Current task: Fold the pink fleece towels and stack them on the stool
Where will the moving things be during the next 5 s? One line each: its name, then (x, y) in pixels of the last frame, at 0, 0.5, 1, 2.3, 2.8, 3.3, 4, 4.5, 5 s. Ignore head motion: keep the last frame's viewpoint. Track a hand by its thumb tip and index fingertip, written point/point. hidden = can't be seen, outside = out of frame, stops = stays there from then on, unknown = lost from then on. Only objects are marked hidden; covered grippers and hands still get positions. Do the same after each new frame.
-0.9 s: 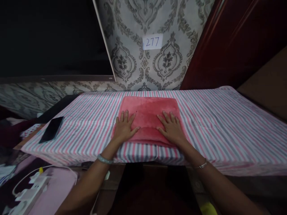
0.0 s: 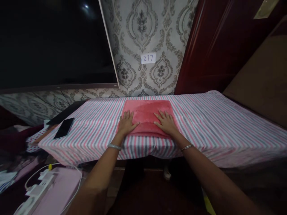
left hand: (138, 122)/(133, 112) (138, 122)/(133, 112) (135, 101)/(134, 99) (125, 110)/(122, 111) (128, 113)/(125, 111) (126, 121)/(123, 118) (121, 136)/(117, 134) (120, 136)/(119, 136) (124, 130)/(123, 123)
right hand: (154, 122)/(155, 114) (153, 122)/(154, 113) (157, 98)/(158, 99) (172, 108)/(173, 108) (170, 109)/(169, 107) (173, 116)/(173, 114) (180, 128)/(183, 126) (183, 131)/(185, 134) (175, 126)/(174, 119)

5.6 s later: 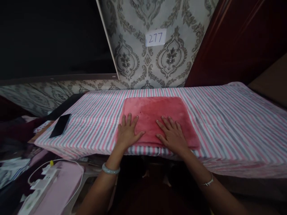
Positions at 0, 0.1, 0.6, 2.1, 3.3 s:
left hand: (144, 131)/(137, 117) (144, 131)/(137, 116) (144, 104)/(139, 97) (157, 131)/(155, 118) (121, 140)/(127, 128)
right hand: (156, 133)/(156, 121) (156, 133)/(156, 121) (163, 101)/(166, 95) (156, 119)/(155, 110) (191, 145)/(185, 129)

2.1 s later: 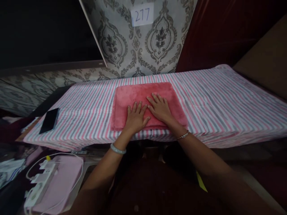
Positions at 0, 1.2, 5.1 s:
left hand: (149, 117)/(146, 105) (115, 129)/(119, 116) (118, 84)/(119, 89)
right hand: (148, 105)/(147, 97) (180, 126)/(174, 112) (165, 83)/(165, 88)

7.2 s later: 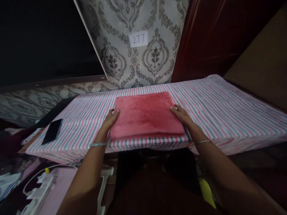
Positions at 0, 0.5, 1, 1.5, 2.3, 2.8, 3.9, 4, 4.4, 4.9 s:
folded pink fleece towel: (145, 114) (146, 114) (146, 114) (147, 116) (145, 114) (144, 114) (142, 105) (138, 96) (143, 77) (145, 111)
left hand: (119, 110)/(115, 110) (120, 123)/(112, 114) (115, 130)/(109, 128) (113, 135)/(113, 135) (131, 137)/(132, 124) (121, 136)/(126, 126) (114, 124)/(103, 114) (115, 123)/(104, 117) (107, 98)/(100, 92) (125, 110)/(122, 108)
right hand: (169, 107)/(171, 105) (170, 115)/(175, 105) (177, 121)/(178, 115) (176, 127)/(178, 120) (159, 135)/(154, 122) (171, 132)/(163, 120) (140, 110)/(131, 100) (137, 93)/(128, 85) (155, 52)/(154, 54) (163, 101)/(162, 104)

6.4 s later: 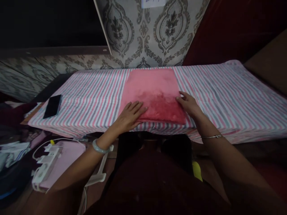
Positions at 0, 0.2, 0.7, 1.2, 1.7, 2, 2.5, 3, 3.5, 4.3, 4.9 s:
left hand: (142, 121)/(146, 107) (137, 118)/(145, 109) (136, 115)/(145, 109) (134, 117)/(138, 111) (136, 118)/(140, 110) (134, 118)/(136, 110) (131, 119)/(135, 114) (135, 109)/(138, 102) (147, 113)/(149, 101) (155, 120)/(164, 110) (156, 117)/(162, 110)
right hand: (175, 97)/(177, 91) (175, 97)/(177, 93) (174, 96)/(180, 85) (173, 100)/(180, 88) (173, 115)/(178, 99) (176, 117)/(171, 108) (178, 120)/(170, 111) (175, 107)/(171, 99) (158, 110)/(157, 100) (157, 80)/(157, 74) (148, 90)/(146, 83)

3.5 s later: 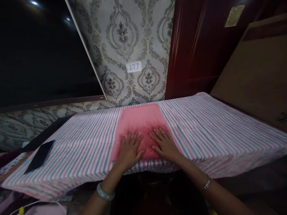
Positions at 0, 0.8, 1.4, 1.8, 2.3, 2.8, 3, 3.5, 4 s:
left hand: (142, 150)/(143, 137) (151, 157)/(158, 145) (150, 155)/(155, 145) (143, 121)/(145, 116) (140, 116)/(142, 110) (153, 116)/(157, 110) (155, 115)/(158, 110) (155, 116)/(157, 109) (143, 117)/(143, 111)
right hand: (152, 145)/(150, 134) (148, 115)/(148, 109) (141, 126)/(138, 120) (138, 140)/(134, 131) stops

